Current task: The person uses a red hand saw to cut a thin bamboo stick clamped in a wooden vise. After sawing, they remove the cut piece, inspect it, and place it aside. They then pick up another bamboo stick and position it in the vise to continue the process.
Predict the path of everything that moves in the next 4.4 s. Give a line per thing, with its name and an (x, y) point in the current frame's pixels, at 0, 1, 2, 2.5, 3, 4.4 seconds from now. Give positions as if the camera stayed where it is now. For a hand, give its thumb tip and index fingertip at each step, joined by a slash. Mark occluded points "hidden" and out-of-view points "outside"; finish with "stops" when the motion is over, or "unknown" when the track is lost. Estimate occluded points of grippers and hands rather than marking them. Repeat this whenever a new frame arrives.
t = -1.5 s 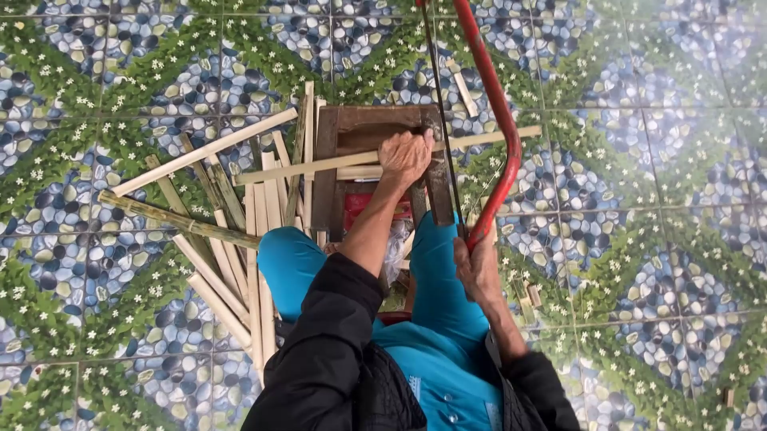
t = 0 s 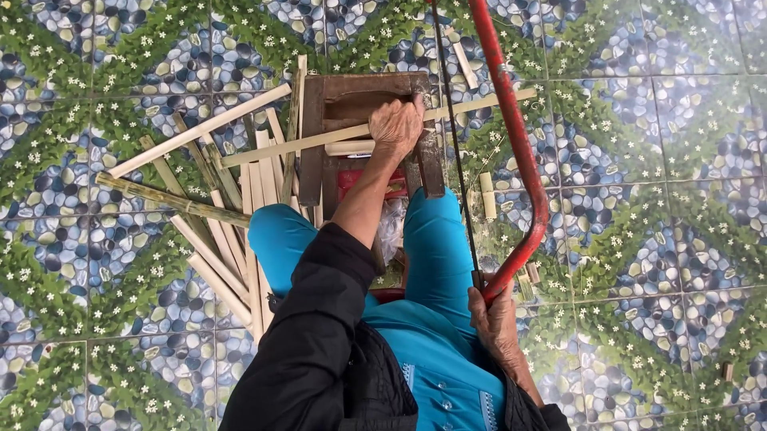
red bow saw: (512, 120) (498, 78) (509, 79) (546, 125) (507, 150) (485, 89)
right hand: (473, 292)/(482, 277) (464, 238)/(478, 230) (462, 232)/(469, 220) (486, 301)/(502, 285) (488, 321)/(498, 305) (454, 242)/(466, 229)

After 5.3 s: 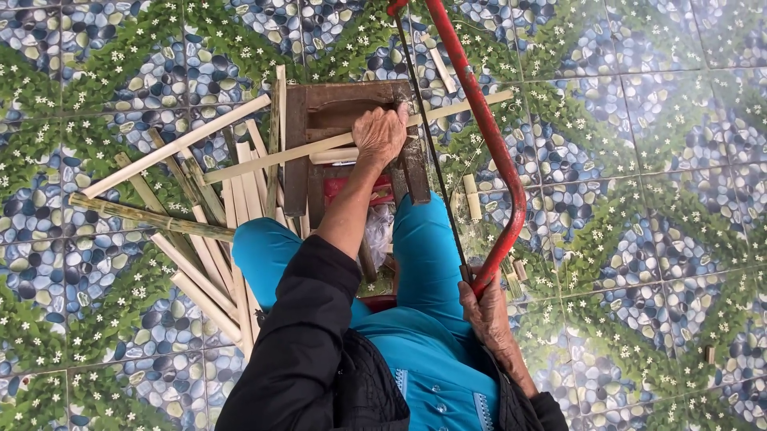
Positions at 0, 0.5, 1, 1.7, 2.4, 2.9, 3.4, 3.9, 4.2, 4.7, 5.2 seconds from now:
red bow saw: (487, 122) (486, 130) (470, 71) (484, 65) (496, 138) (487, 144) (469, 77) (488, 82) (545, 124) (495, 153) (500, 162)
right hand: (458, 285)/(469, 270) (463, 293)/(471, 280) (442, 223)/(450, 214) (442, 221)/(448, 212) (473, 308)/(481, 295) (469, 303)/(476, 289) (439, 221)/(446, 213) (448, 240)/(456, 234) (495, 292)/(500, 282) (479, 330)/(487, 310) (477, 328)/(485, 312)

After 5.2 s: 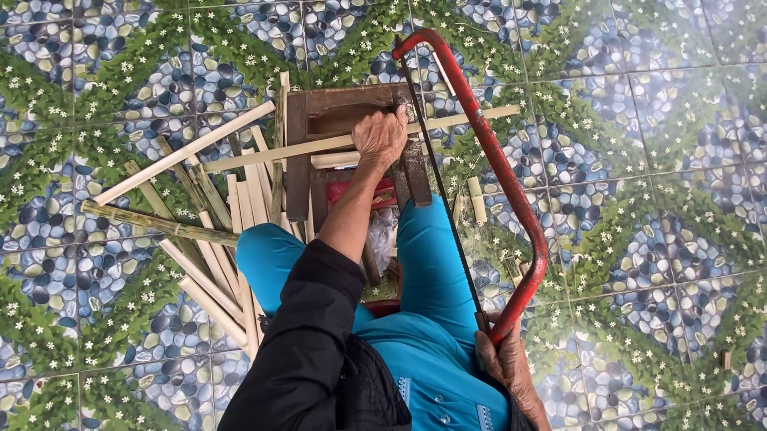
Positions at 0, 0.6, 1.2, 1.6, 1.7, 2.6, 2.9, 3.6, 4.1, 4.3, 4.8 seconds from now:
red bow saw: (501, 168) (460, 64) (491, 137) (498, 157) (496, 160) (492, 133) (483, 136) (482, 143) (476, 111) (468, 89) (468, 88)
right hand: (479, 336)/(488, 320) (423, 209)/(444, 190) (474, 306)/(478, 289) (477, 323)/(483, 305) (479, 326)/(485, 309) (466, 298)/(472, 285) (468, 302)/(478, 287) (470, 309)/(478, 290) (450, 265)/(460, 255) (446, 238)/(454, 229) (444, 242)/(453, 232)

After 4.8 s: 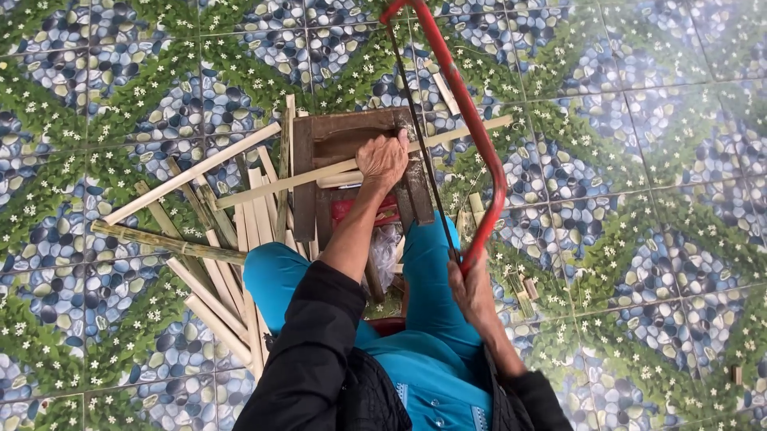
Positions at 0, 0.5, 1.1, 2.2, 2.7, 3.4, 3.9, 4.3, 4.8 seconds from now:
red bow saw: (471, 116) (480, 125) (467, 131) (477, 105) (469, 97) (483, 84) (477, 109) (553, 112) (611, 150)
left hand: (407, 140)/(398, 161) (408, 140)/(398, 164) (414, 137)/(404, 160) (409, 141)/(400, 163) (410, 138)/(399, 161) (408, 137)/(399, 159) (407, 138)/(399, 159) (411, 136)/(398, 144) (398, 139)/(387, 141)
right hand: (448, 263)/(456, 254) (448, 268)/(456, 258) (443, 269)/(461, 260) (444, 241)/(457, 235) (436, 234)/(461, 219) (444, 225)/(450, 221) (446, 258)/(457, 250) (472, 266)/(479, 254) (522, 308)/(539, 296)

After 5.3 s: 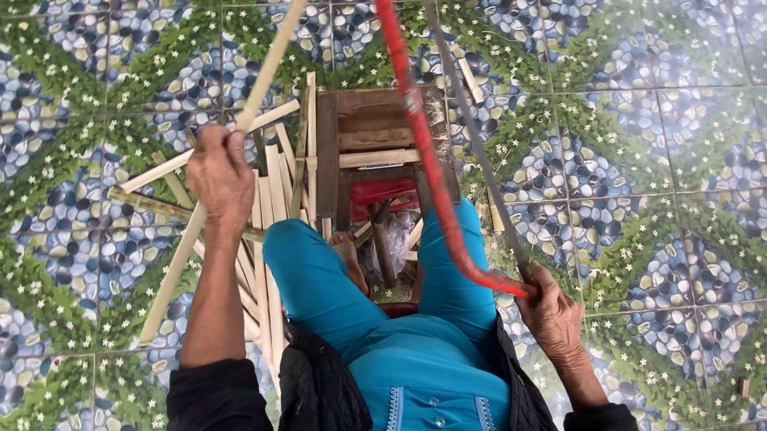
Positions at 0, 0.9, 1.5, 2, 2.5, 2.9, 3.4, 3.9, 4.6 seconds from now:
red bow saw: (419, 132) (415, 343) (377, 395) (342, 278) (354, 235) (365, 231) (364, 235) (370, 235) (374, 242)
long thin bamboo strip: (224, 168) (259, 185) (256, 194) (214, 195) (235, 209) (254, 226) (283, 197) (292, 191) (345, 190)
left hand: (231, 129)/(232, 140) (275, 158)/(272, 168) (281, 167)/(275, 178) (236, 172)/(230, 185) (265, 181)/(256, 189) (297, 189)/(284, 198) (345, 169)/(333, 175) (357, 163)/(346, 167) (398, 178)/(384, 178)
right hand: (525, 291)/(538, 271) (632, 337)/(645, 314) (588, 316)/(607, 293) (474, 234)/(477, 225) (473, 220)/(471, 200) (474, 186)/(472, 175) (461, 195)/(468, 190) (465, 210)/(460, 177) (492, 199)/(496, 187)

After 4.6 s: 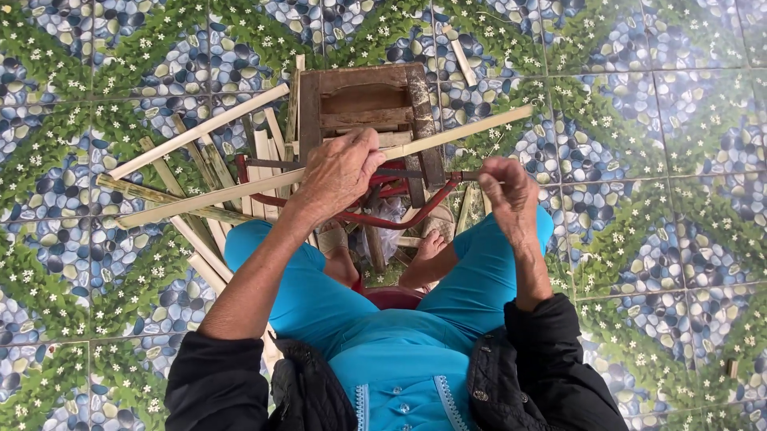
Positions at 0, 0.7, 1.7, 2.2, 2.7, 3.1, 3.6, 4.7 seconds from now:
long thin bamboo strip: (330, 169) (372, 176) (326, 205) (320, 221) (236, 168) (350, 124) (360, 125) (360, 125)
short bamboo strip piece: hidden hidden hidden hidden (480, 205) (454, 239) (462, 256) (465, 284)
left hand: (382, 156)/(369, 156) (395, 176)/(379, 180) (378, 199)/(359, 210) (381, 223)/(362, 234) (346, 144)/(331, 148) (436, 120)/(429, 97) (428, 125)/(425, 103) (383, 135)/(376, 132)
right hand: (480, 178)/(485, 166) (439, 167)/(436, 159) (421, 204)/(413, 192) (424, 226)/(416, 231) (447, 192)/(435, 187) (429, 220)/(416, 223) (436, 227)/(432, 245) (440, 237)/(431, 242)

